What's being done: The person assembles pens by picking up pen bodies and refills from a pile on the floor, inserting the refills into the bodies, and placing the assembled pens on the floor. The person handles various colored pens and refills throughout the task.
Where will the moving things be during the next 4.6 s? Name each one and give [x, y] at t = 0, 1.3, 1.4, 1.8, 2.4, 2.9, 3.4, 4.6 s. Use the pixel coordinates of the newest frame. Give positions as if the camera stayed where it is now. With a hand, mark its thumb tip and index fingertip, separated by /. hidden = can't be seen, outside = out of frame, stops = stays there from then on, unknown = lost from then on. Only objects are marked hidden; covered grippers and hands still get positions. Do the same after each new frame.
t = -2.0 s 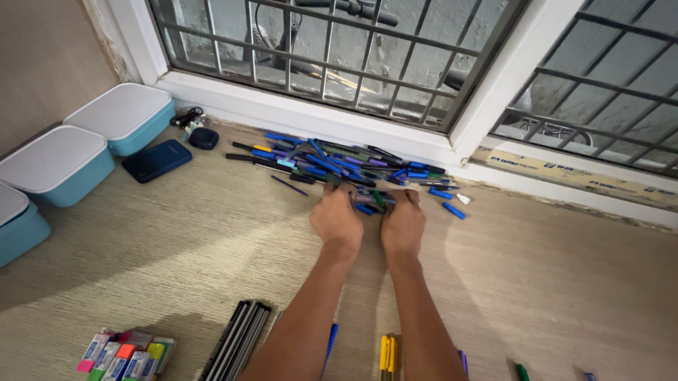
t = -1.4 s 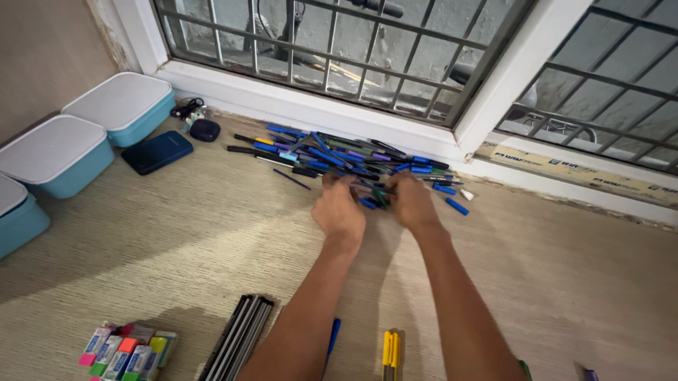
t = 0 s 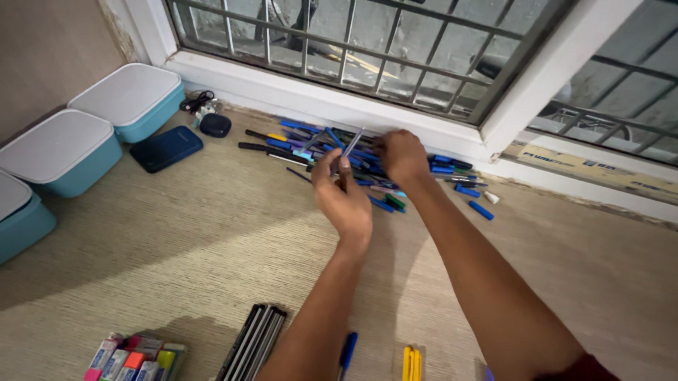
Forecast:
clear purple pen: [349, 148] [364, 150] [365, 149] [378, 178] [380, 228] [361, 218] stops
purple pen cap: [378, 144] [392, 200] [391, 239] [406, 224] [418, 242] [402, 202] [411, 199] hidden
left hand: [345, 159]/[339, 151] [363, 160]/[367, 154] [363, 157]/[369, 152] [378, 184]/[382, 175] [386, 231]/[383, 221] [364, 220]/[360, 210] [373, 220]/[369, 210] [371, 222]/[368, 210]
right hand: [383, 149]/[377, 147] [412, 206]/[398, 202] [407, 239]/[393, 234] [407, 216]/[398, 207] [426, 246]/[422, 238] [394, 205]/[390, 198] [409, 198]/[406, 188] [420, 210]/[410, 197]

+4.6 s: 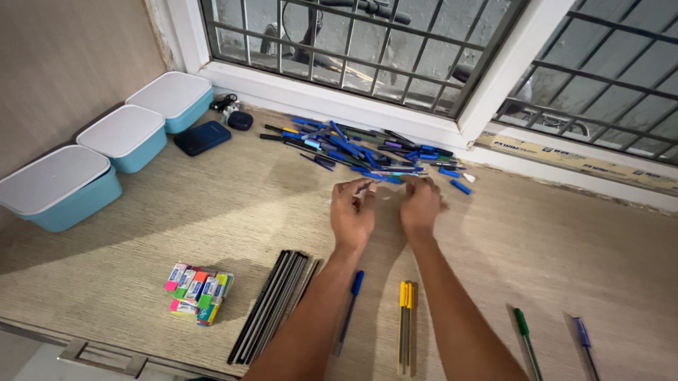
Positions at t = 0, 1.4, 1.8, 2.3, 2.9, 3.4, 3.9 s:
clear purple pen: [363, 184] [383, 199] [395, 206] [423, 195] [517, 309] [469, 329] [476, 336]
purple pen cap: hidden [409, 204] [416, 208] [447, 190] [519, 281] [469, 303] [475, 310]
left hand: [373, 189]/[371, 180] [393, 206]/[396, 198] [395, 209]/[398, 188] [416, 196]/[422, 195] [454, 304]/[458, 280] [458, 316]/[461, 302] [456, 313]/[463, 302]
right hand: [410, 186]/[402, 176] [414, 207]/[412, 199] [407, 209]/[409, 202] [438, 196]/[441, 178] [527, 289]/[526, 278] [483, 313]/[480, 298] [483, 309]/[485, 309]

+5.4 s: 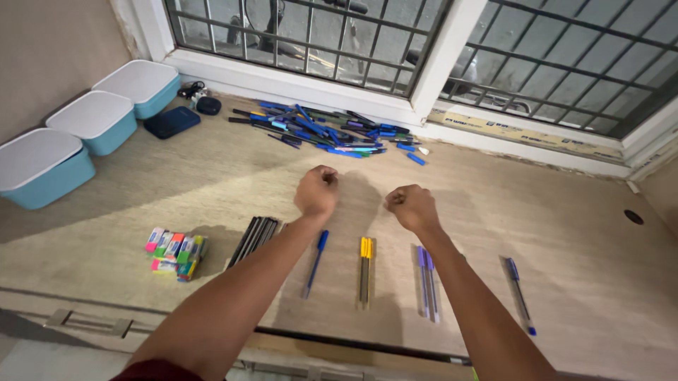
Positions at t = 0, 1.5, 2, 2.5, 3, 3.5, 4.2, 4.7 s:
left hand: [333, 176]/[335, 174] [344, 161]/[343, 162] [344, 162]/[343, 160] [337, 161]/[337, 156] [333, 166]/[335, 164] [232, 117]/[227, 120] [238, 131]/[234, 131] [271, 121]/[266, 113]
right hand: [387, 205]/[388, 201] [369, 160]/[362, 150] [368, 157]/[368, 150] [370, 155]/[370, 148] [355, 157]/[359, 154] [317, 154]/[317, 152] [316, 141]/[315, 137] [337, 113]/[336, 111]

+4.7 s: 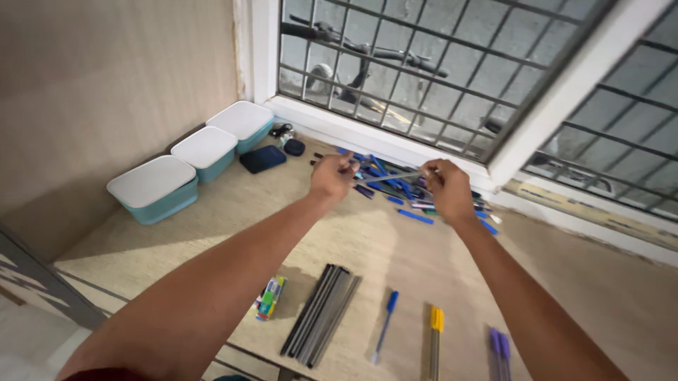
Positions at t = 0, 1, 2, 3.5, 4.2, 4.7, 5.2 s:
grey pencil: [390, 177] [367, 272] [351, 300] stops
blue pen barrel: [415, 217] [415, 217] [415, 217] [400, 219] [401, 207] [374, 200] [385, 198]
thin dark blue pen refill: [362, 192] [362, 192] [362, 192] [362, 192] [362, 192] [362, 192] [421, 203]
left hand: [356, 168]/[352, 160] [342, 309]/[336, 301] [340, 333]/[331, 318] [418, 210]/[419, 215] [412, 198]/[411, 200] [381, 191]/[384, 191] [392, 191]/[389, 185]
right hand: [427, 172]/[424, 169] [389, 252]/[388, 248] [374, 262]/[375, 260] [466, 238]/[456, 228] [431, 212]/[430, 206] [378, 197]/[382, 202] [422, 197]/[422, 195]

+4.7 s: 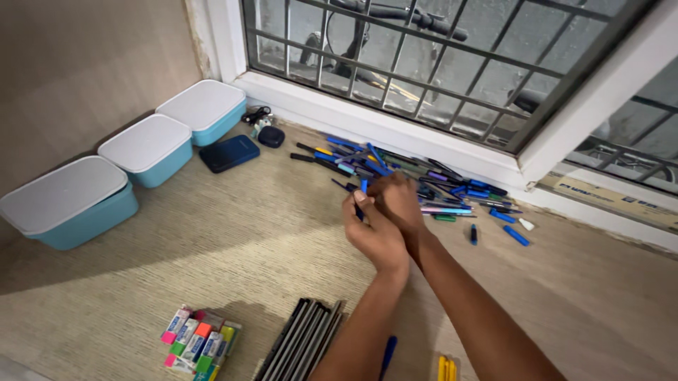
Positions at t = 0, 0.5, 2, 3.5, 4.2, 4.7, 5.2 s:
blue pen barrel: [362, 195] [375, 193] [419, 204] [427, 210] [423, 210] [423, 211] [427, 215]
thin dark blue pen refill: [344, 186] [420, 200] [509, 212] [477, 212] [466, 213] [464, 214] [462, 221]
left hand: [362, 193]/[368, 190] [378, 192]/[373, 183] [431, 205]/[435, 194] [434, 213]/[442, 206] [430, 214]/[441, 208] [431, 216]/[443, 208] [444, 221]/[447, 208]
right hand: [363, 195]/[370, 201] [420, 193]/[420, 190] [498, 218]/[520, 205] [489, 215]/[496, 212] [480, 214]/[489, 211] [479, 214]/[490, 212] [477, 210]/[469, 228]

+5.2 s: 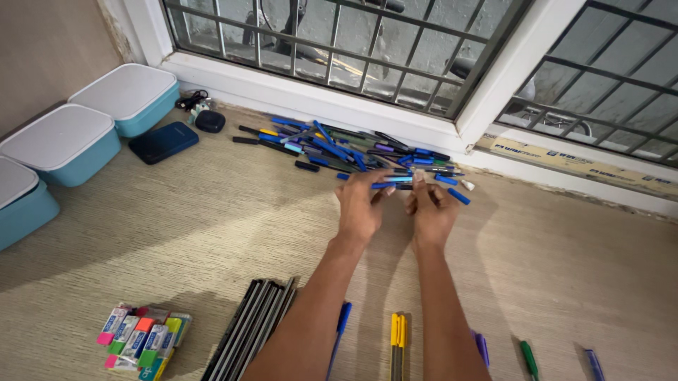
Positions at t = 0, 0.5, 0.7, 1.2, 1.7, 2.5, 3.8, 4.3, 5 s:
blue pen barrel: [371, 184] [370, 182] [369, 180] [369, 180] [373, 181] [381, 182] [385, 185] [394, 180] [369, 158]
thin dark blue pen refill: [406, 187] [402, 184] [402, 183] [400, 183] [396, 183] [396, 184] [400, 185] [413, 181] [360, 168]
left hand: [389, 189]/[391, 176] [388, 189]/[391, 178] [387, 188]/[392, 177] [388, 188]/[392, 179] [370, 191]/[385, 179] [375, 189]/[382, 185] [384, 185]/[382, 191] [385, 185]/[386, 179] [367, 163]/[367, 149]
right hand: [418, 175]/[412, 193] [413, 177]/[409, 184] [416, 175]/[409, 188] [414, 178]/[410, 180] [407, 178]/[402, 192] [406, 177]/[404, 180] [410, 176]/[407, 182] [431, 175]/[420, 170] [410, 195]/[410, 179]

